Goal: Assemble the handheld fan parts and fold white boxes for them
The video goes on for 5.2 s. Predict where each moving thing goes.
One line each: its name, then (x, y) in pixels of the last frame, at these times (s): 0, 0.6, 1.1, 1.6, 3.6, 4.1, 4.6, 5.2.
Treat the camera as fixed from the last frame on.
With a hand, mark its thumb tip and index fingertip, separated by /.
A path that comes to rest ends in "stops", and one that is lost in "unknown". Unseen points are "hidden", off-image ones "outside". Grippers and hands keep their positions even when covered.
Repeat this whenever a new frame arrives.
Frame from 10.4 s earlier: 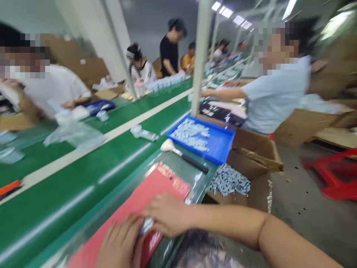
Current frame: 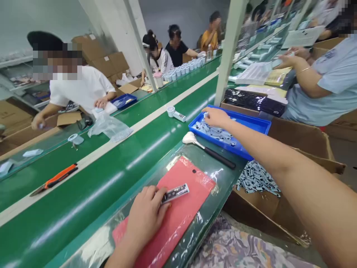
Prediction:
light blue handheld fan body: (174, 194) (172, 196) (175, 195) (178, 203) (144, 148) stops
light blue fan cover with black button: (206, 115) (173, 192) (176, 191) (179, 198) (145, 147) stops
light blue handheld fan body: hidden hidden hidden hidden hidden outside (167, 201) (158, 216)
light blue fan cover with black button: hidden hidden hidden hidden hidden (146, 219) (176, 178) (158, 211)
left hand: (166, 199)/(168, 191) (169, 201)/(168, 193) (169, 197)/(171, 196) (175, 213)/(176, 205) unknown
right hand: (206, 118)/(204, 115) (170, 193)/(169, 196) (175, 193)/(173, 195) (179, 207)/(169, 199) unknown

